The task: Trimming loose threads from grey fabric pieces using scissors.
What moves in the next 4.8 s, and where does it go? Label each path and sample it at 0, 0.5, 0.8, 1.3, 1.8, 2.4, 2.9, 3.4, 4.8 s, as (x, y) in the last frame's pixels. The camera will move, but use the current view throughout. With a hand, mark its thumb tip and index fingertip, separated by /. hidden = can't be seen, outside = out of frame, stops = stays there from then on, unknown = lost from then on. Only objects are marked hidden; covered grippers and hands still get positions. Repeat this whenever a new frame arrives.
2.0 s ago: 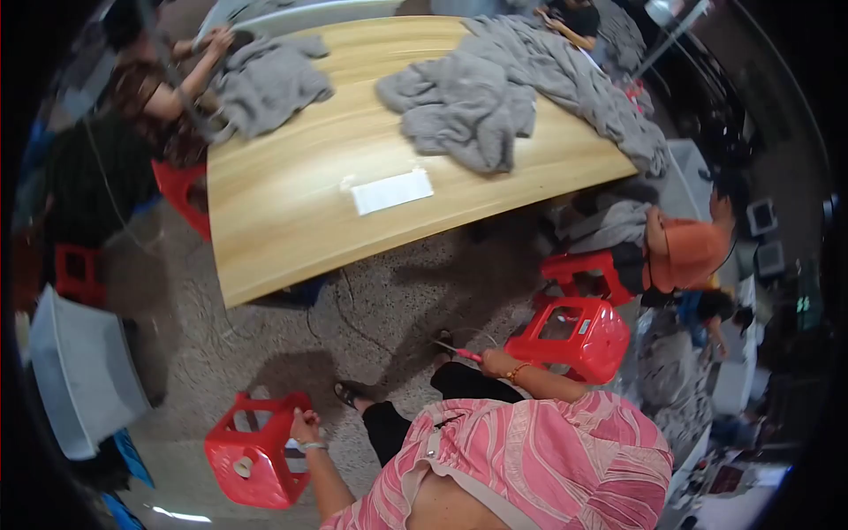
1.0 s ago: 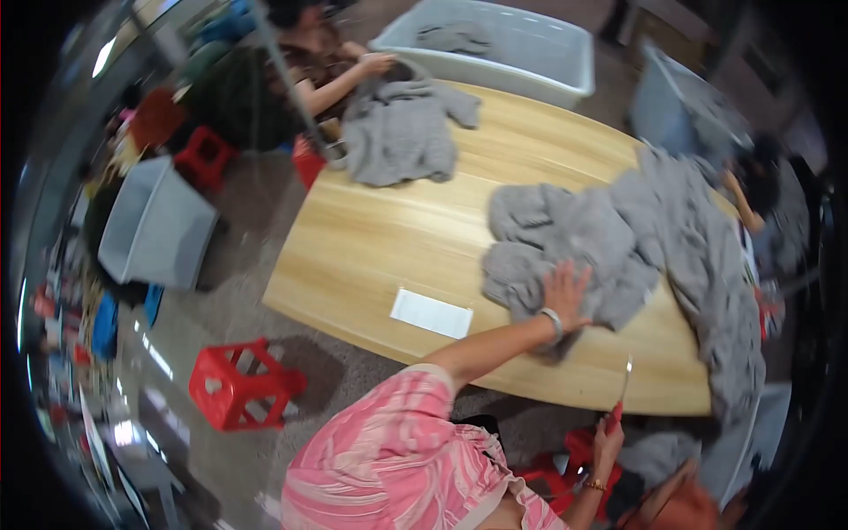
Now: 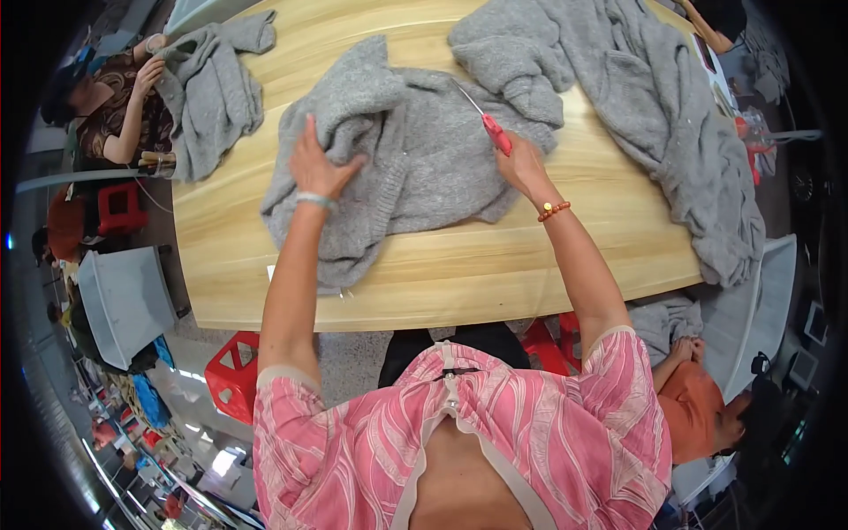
red-handled trimming tool: (486, 121) (547, 141) (542, 152) (506, 195) (454, 217) (490, 272) (461, 247) (476, 234) (409, 173)
grey knit cardigan: (338, 166) (373, 193) (374, 191) (359, 204) (359, 204) (359, 204) (359, 204) (355, 203) (315, 206)
left hand: (357, 154)/(312, 116) (319, 225)/(304, 203) (404, 242)/(385, 203) (430, 187)/(427, 148) (396, 171)/(393, 139) (428, 225)/(427, 190) (397, 218)/(389, 178) (383, 234)/(368, 197) (337, 212)/(317, 191)
right hand: (497, 147)/(500, 141) (553, 167)/(553, 159) (552, 179)/(553, 171) (526, 223)/(529, 215) (474, 244)/(489, 236) (495, 295)/(510, 288) (480, 274)/(489, 264) (491, 262)/(500, 256) (436, 197)/(442, 188)

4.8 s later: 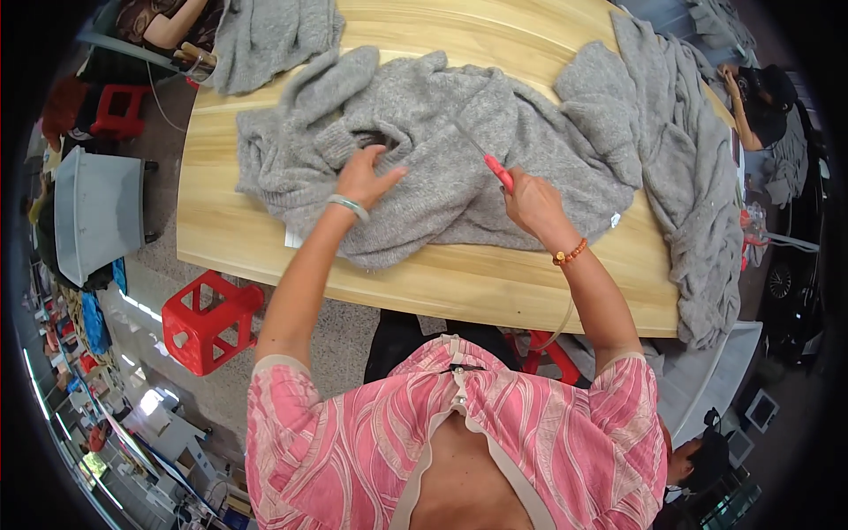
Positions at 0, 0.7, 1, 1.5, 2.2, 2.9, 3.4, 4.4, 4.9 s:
red-handled trimming tool: (488, 158) (519, 193) (498, 217) (511, 200) (540, 218) (555, 221) (532, 196) (632, 191) (639, 225)
grey knit cardigan: (378, 156) (381, 158) (389, 150) (387, 149) (385, 173) (231, 235) (126, 222) (435, 115) (435, 115)
grey knit cardigan: (550, 179) (550, 179) (550, 179) (550, 179) (550, 179) (550, 179) (550, 179) (534, 179) (516, 202)
left hand: (396, 170)/(379, 142) (415, 114)/(403, 111) (440, 154)/(439, 145) (442, 107)/(425, 102) (396, 217)/(366, 174) (35, 311)/(41, 278) unknown
right hand: (508, 189)/(514, 182) (532, 224)/(538, 214) (523, 245)/(528, 235) (533, 229)/(537, 218) (555, 248)/(563, 240) (568, 257)/(574, 245) (542, 230)/(547, 225) (626, 215)/(626, 201) (626, 242)/(627, 230)

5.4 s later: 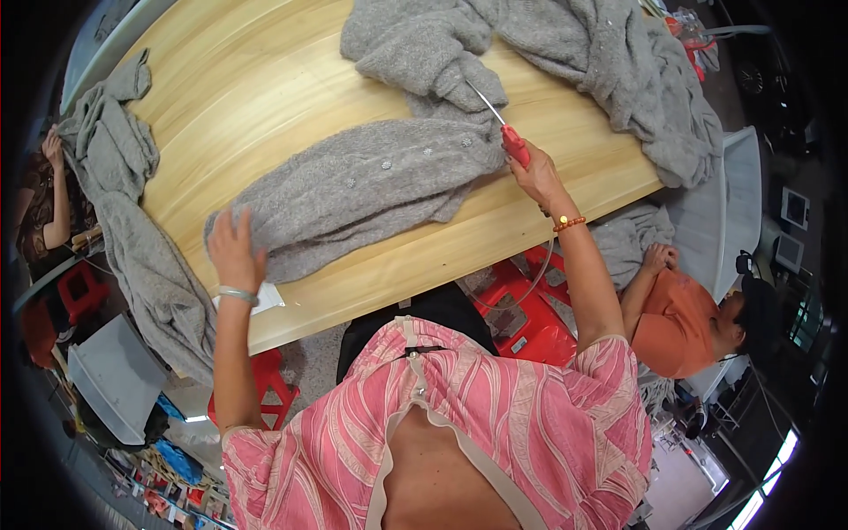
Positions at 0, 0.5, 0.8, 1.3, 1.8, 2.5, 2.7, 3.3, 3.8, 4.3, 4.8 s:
red-handled trimming tool: (505, 129) (514, 194) (463, 200) (511, 186) (496, 165) (432, 143) (406, 78) (438, 97) (379, 59) (381, 36) (449, 93)
grey knit cardigan: (360, 188) (347, 191) (347, 191) (347, 191) (347, 191) (336, 191) (340, 188) (298, 219) (292, 240) stops
grey knit cardigan: (421, 53) (421, 53) (421, 53) (421, 53) (421, 53) (421, 53) (410, 25) (320, 63) (309, 56) (318, 127) (317, 58)
left hand: (259, 245)/(251, 213) (462, 192)/(467, 154) (464, 189)/(469, 153) (463, 190)/(469, 152) (456, 169)/(444, 120) (447, 170)/(428, 126) (434, 161)/(433, 133) (258, 254)/(227, 240) (310, 153)/(303, 147) (304, 279)/(287, 255) (324, 150)/(313, 124)
right hand: (509, 157)/(511, 142) (529, 221)/(534, 209) (486, 224)/(491, 210) (523, 219)/(532, 208) (506, 197)/(510, 184) (457, 171)/(462, 162) (437, 96)/(433, 92) (457, 126)/(454, 113) (398, 75)/(401, 73) (403, 58)/(405, 45) (466, 122)/(465, 107)

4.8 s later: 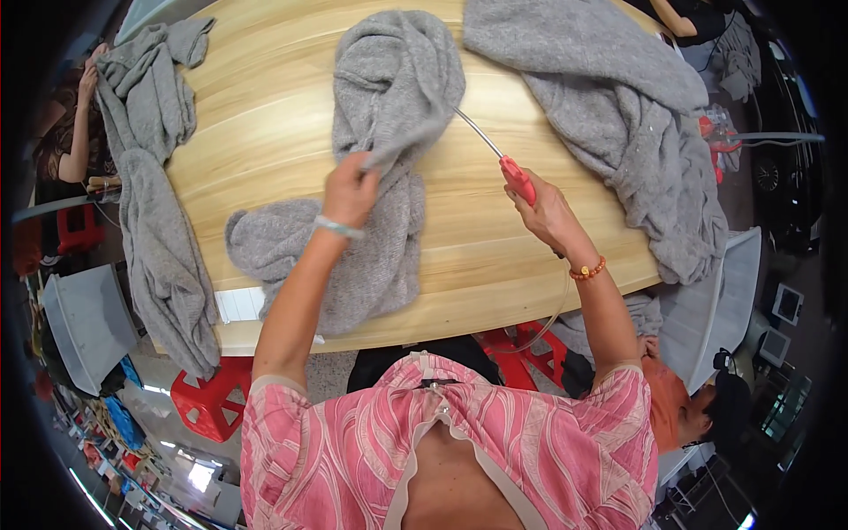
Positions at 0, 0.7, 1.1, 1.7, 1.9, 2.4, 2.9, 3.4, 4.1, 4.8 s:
red-handled trimming tool: (504, 159) (464, 270) (457, 255) (459, 234) (450, 219) (455, 207) (459, 167) (449, 172) (491, 241) (439, 223)
grey knit cardigan: (398, 93) (402, 141) (394, 138) (396, 124) (399, 120) (405, 109) (408, 109) (406, 113) (438, 120) (399, 171)
left hand: (377, 178)/(373, 151) (405, 225)/(407, 218) (385, 204)/(378, 196) (382, 167)/(372, 151) (390, 167)/(387, 157) (385, 158)/(383, 150) (400, 121)/(397, 115) (387, 125)/(392, 126) (401, 238)/(388, 185) (292, 289)/(301, 271)
right hand: (512, 191)/(513, 175) (493, 295)/(487, 275) (483, 280)/(476, 258) (483, 259)/(478, 240) (477, 247)/(475, 230) (487, 232)/(485, 220) (484, 200)/(487, 188) (475, 204)/(480, 192) (508, 266)/(506, 247) (461, 247)/(462, 241)

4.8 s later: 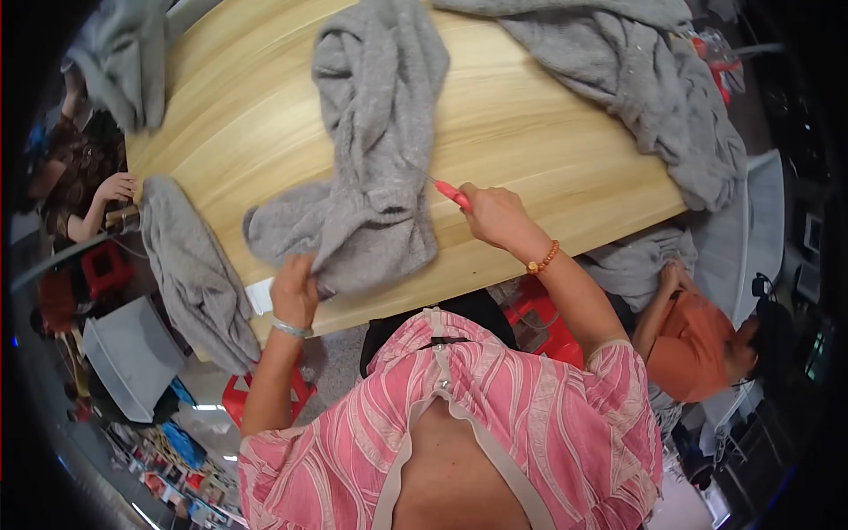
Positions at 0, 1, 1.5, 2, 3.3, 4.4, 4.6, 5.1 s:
red-handled trimming tool: (440, 185) (452, 177) (431, 169) (385, 171) (659, 32) (547, 131) (596, 157) (588, 173)
grey knit cardigan: (325, 232) (325, 232) (233, 329) (93, 349) hidden hidden hidden hidden
grey knit cardigan: (382, 139) (386, 122) (260, 200) (89, 321) (160, 222) stops
bundle of grey knit cardigans: (610, 60) (610, 60) (610, 60) (610, 60) (665, 12) (485, 82) (456, 96) (492, 102)
left hand: (311, 276)/(316, 258) (386, 211)/(410, 180) (185, 334)/(169, 308) unknown
right hand: (466, 204)/(466, 199) (479, 201)/(479, 188) (444, 201)/(446, 184) (400, 204)/(402, 186) (660, 46)/(658, 38) (544, 164)/(550, 137) (588, 186)/(597, 160) (595, 205)/(596, 175)

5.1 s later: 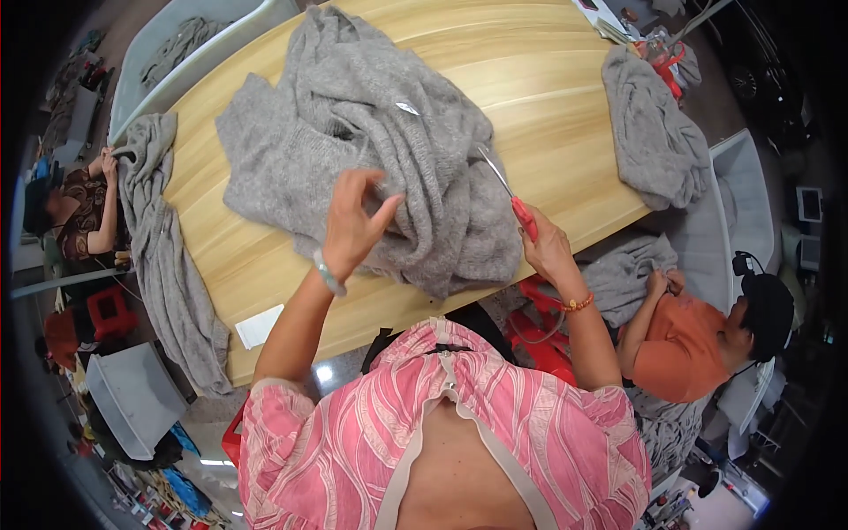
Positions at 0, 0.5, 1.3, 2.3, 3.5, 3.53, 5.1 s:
red-handled trimming tool: (515, 201) (415, 121) (589, 184) (545, 215) (522, 241) (515, 243) (403, 158)
bundle of grey knit cardigans: (371, 156) (372, 170) (440, 154) (439, 153) (384, 175) (384, 175) (386, 214)
left hand: (402, 198)/(383, 176) (470, 271)/(469, 248) (472, 200)/(453, 170) (474, 168)/(458, 140) (402, 200)/(386, 175) (380, 195)/(360, 175) (301, 196)/(288, 200)
right hand: (526, 229)/(523, 202) (443, 152)/(448, 135) (582, 204)/(591, 201) (560, 241)/(565, 232) (532, 272)/(529, 252) (528, 273)/(526, 254) (431, 190)/(428, 168)

